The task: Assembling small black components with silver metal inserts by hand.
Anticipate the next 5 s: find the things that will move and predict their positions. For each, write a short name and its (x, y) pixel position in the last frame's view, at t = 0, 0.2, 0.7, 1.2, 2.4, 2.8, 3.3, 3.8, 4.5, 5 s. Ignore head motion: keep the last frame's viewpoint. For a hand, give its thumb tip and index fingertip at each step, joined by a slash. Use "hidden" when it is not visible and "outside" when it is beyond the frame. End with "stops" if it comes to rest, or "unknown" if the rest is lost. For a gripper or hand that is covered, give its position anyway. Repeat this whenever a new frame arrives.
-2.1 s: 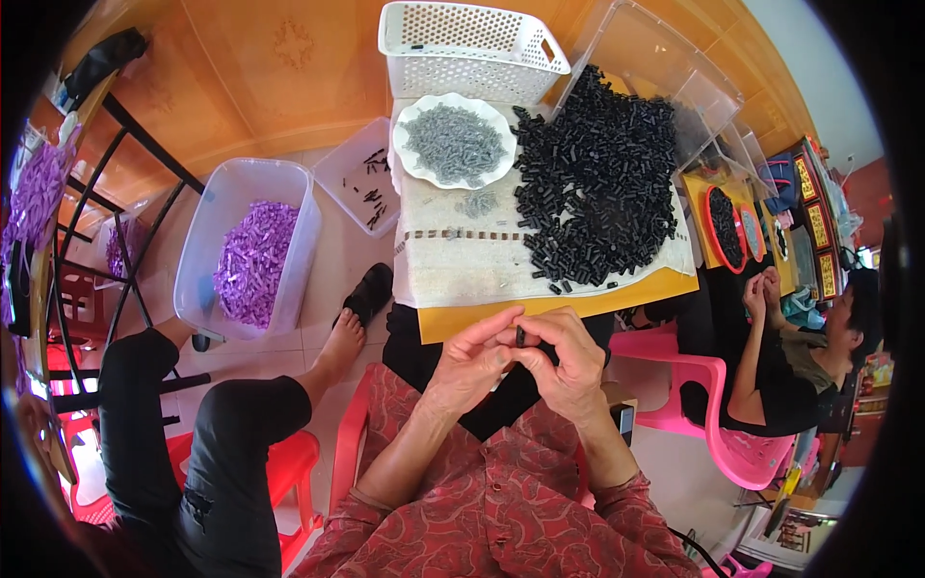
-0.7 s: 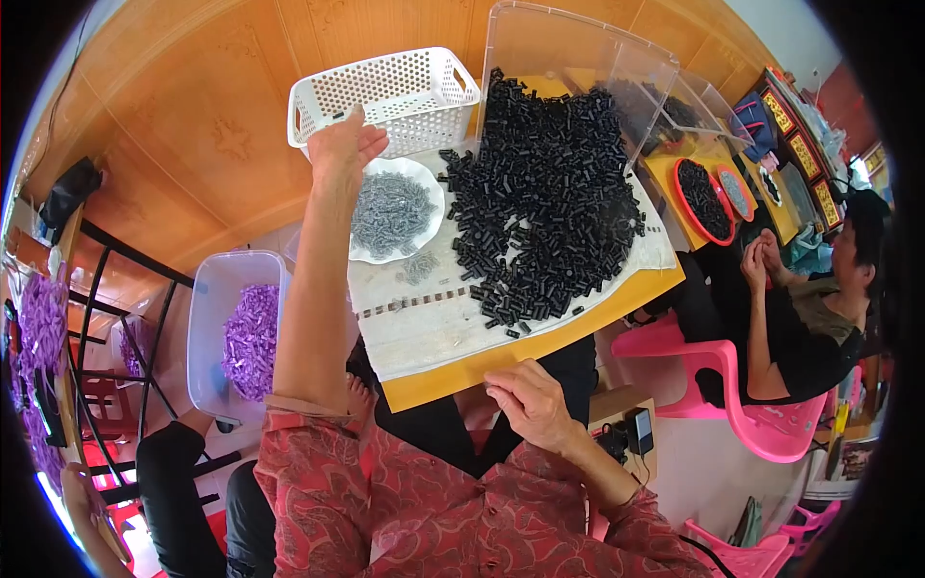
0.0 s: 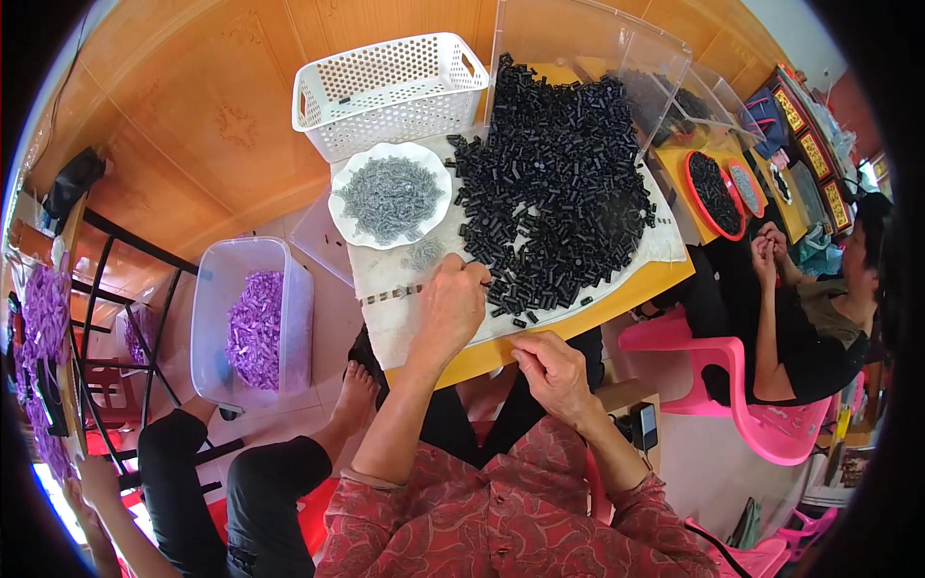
small black plastic sleeve: (486, 283) (485, 280) (480, 294) (477, 322) (472, 323) (465, 323) (466, 331) (453, 334) (426, 331) (430, 331)
small black plastic cap: hidden hidden hidden hidden (531, 224) (525, 263) (495, 316) (463, 329) stops
left hand: (476, 286)/(482, 281) (483, 288)/(480, 277) (478, 299)/(471, 293) (476, 330)/(475, 320) (470, 329)/(470, 318) (462, 330)/(462, 314) (464, 343)/(462, 321) (449, 346)/(448, 330) (423, 338)/(421, 323) (430, 339)/(424, 320)
right hand: (520, 353)/(518, 343) (521, 353)/(519, 343) (530, 314)/(530, 304) (497, 272)/(506, 270) (539, 229)/(537, 222) (534, 263)/(529, 250) (512, 320)/(504, 310) (478, 326)/(474, 322) (445, 272)/(434, 263) (462, 276)/(459, 270)

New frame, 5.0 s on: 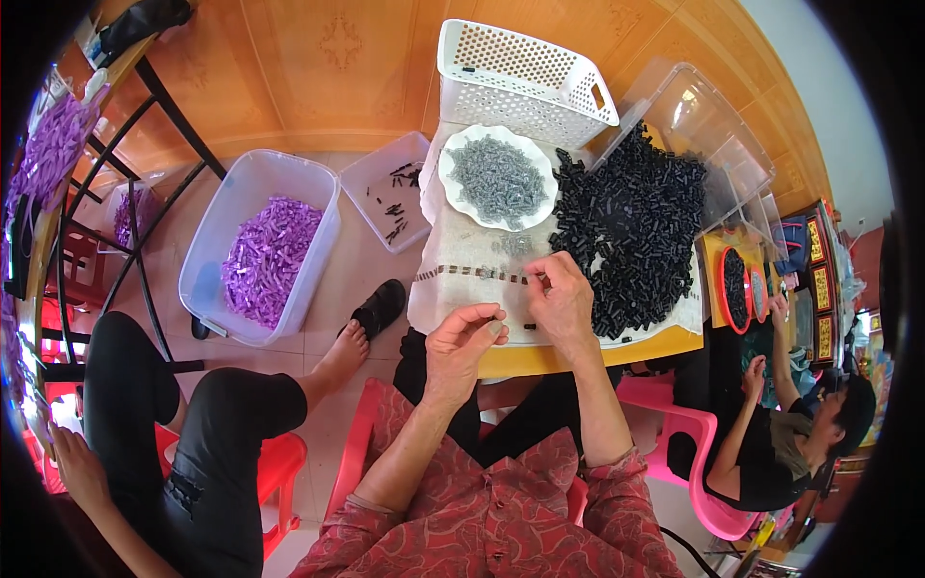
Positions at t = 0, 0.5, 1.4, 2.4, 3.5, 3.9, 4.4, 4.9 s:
small black plastic sleeve: (497, 319) (500, 323) (506, 329) (537, 348) (514, 345) (517, 348) (511, 341) (503, 337)
small silver metal insert: hidden hidden (534, 284) (544, 345) (524, 353) (524, 357) (517, 350) (508, 347)
right hand: (535, 279)/(535, 273) (511, 264)/(512, 259) (529, 288)/(534, 283) (554, 350)/(552, 343) (534, 370)/(543, 361) (531, 367)/(539, 360) (552, 353)/(560, 346) (537, 332)/(539, 321)

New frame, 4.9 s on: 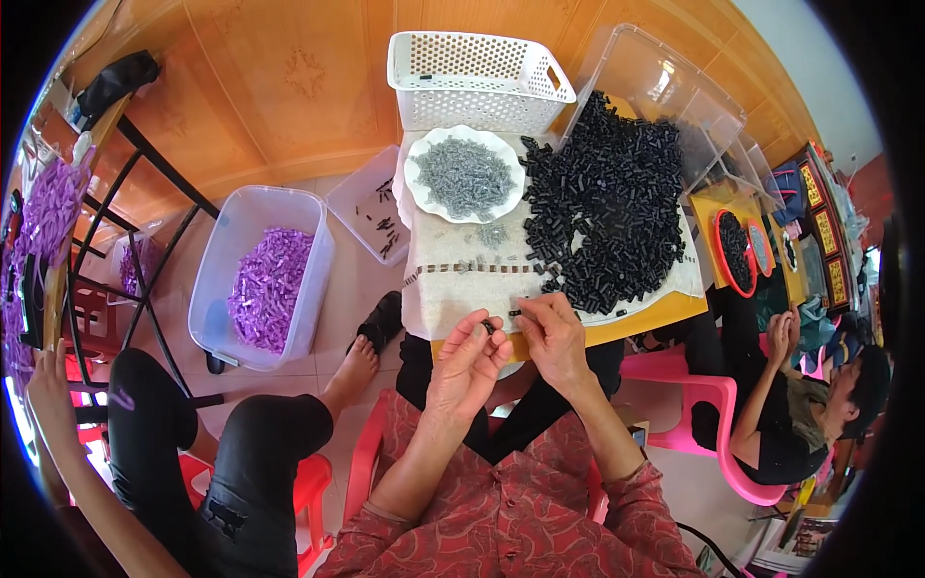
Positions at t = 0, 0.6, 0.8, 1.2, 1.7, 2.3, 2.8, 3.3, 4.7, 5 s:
small black plastic sleeve: (488, 327) (487, 323) (491, 324) (502, 330) (500, 328) (504, 330) (504, 330) (511, 335) (516, 344) (522, 343)
small black plastic cap: (515, 312) (522, 333) (515, 335) (507, 341) (506, 341) (506, 341) (504, 343) (510, 344) hidden (520, 350)
left hand: (476, 332)/(481, 312) (472, 329)/(478, 308) (474, 331)/(481, 309) (484, 337)/(492, 316) (483, 334)/(492, 315) (488, 338)/(495, 317) (490, 338)/(495, 318) (495, 342)/(500, 323) (499, 345)/(507, 319) (514, 371)/(514, 322)
right hand: (526, 318)/(526, 306) (524, 343)/(529, 333) (517, 348)/(521, 336) (512, 354)/(514, 343) (514, 353)/(515, 342) (510, 352)/(514, 343) (504, 356)/(512, 344) (512, 353)/(518, 348) (504, 362)/(516, 339) (512, 355)/(526, 333)

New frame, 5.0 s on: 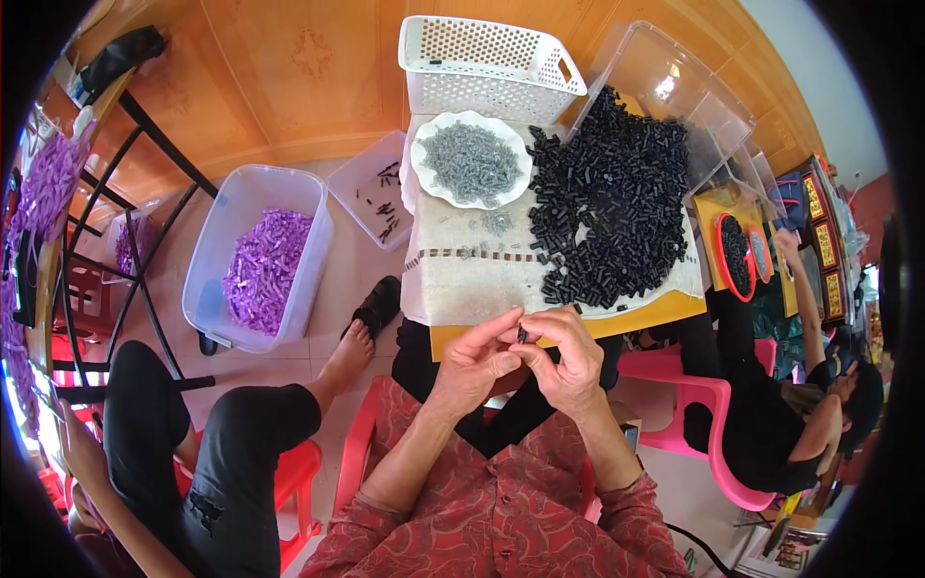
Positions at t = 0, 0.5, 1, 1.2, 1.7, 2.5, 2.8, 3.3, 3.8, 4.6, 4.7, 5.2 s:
small black plastic sleeve: (522, 334) (523, 343) (510, 335) (510, 297) (508, 199) (497, 72) stops
small black plastic sleeve: hidden hidden hidden hidden hidden (533, 263) (524, 282) (517, 315) (515, 322) (492, 306) stops
left hand: (515, 361)/(517, 311) (518, 366)/(516, 321) (508, 340)/(513, 312) (494, 302)/(500, 285) (471, 51)/(478, 61) (526, 268)/(529, 260) (523, 290)/(524, 282) (513, 328)/(519, 296) (514, 334)/(515, 304) (491, 313)/(495, 295) stops
right hand: (514, 344)/(530, 322) (514, 351)/(533, 336) (516, 356)/(531, 328) (522, 350)/(533, 328) (532, 351)/(535, 343) (534, 344)/(538, 339) (535, 345)/(540, 338) (536, 337)/(537, 328) (546, 330)/(547, 319) (504, 263)/(502, 251) (498, 259)/(498, 246) (494, 259)/(495, 250)

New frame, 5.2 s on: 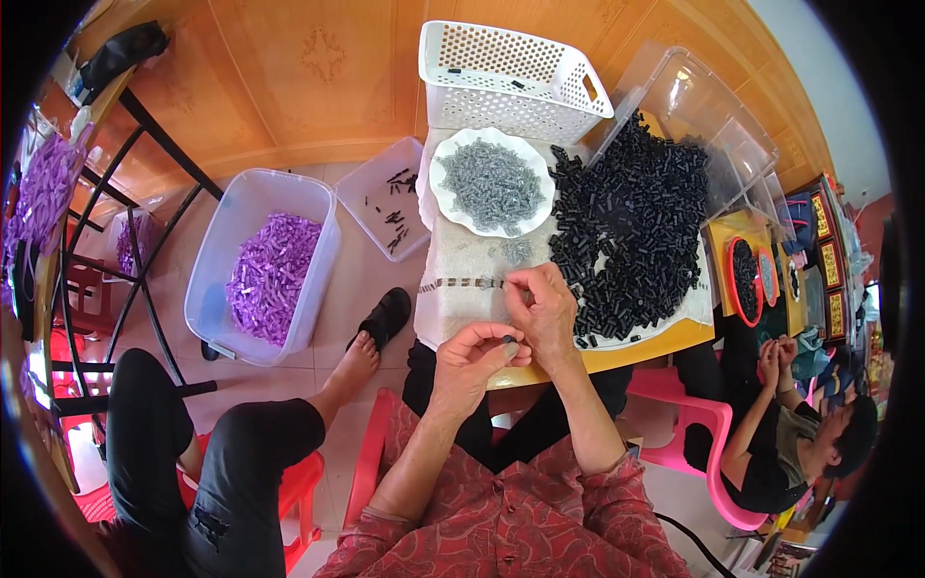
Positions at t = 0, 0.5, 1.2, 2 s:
small silver metal insert: (503, 283) (499, 285) (553, 304) (524, 345)
right hand: (510, 286)/(512, 278) (510, 292)/(510, 282) (558, 302)/(546, 307) (533, 348)/(532, 342)

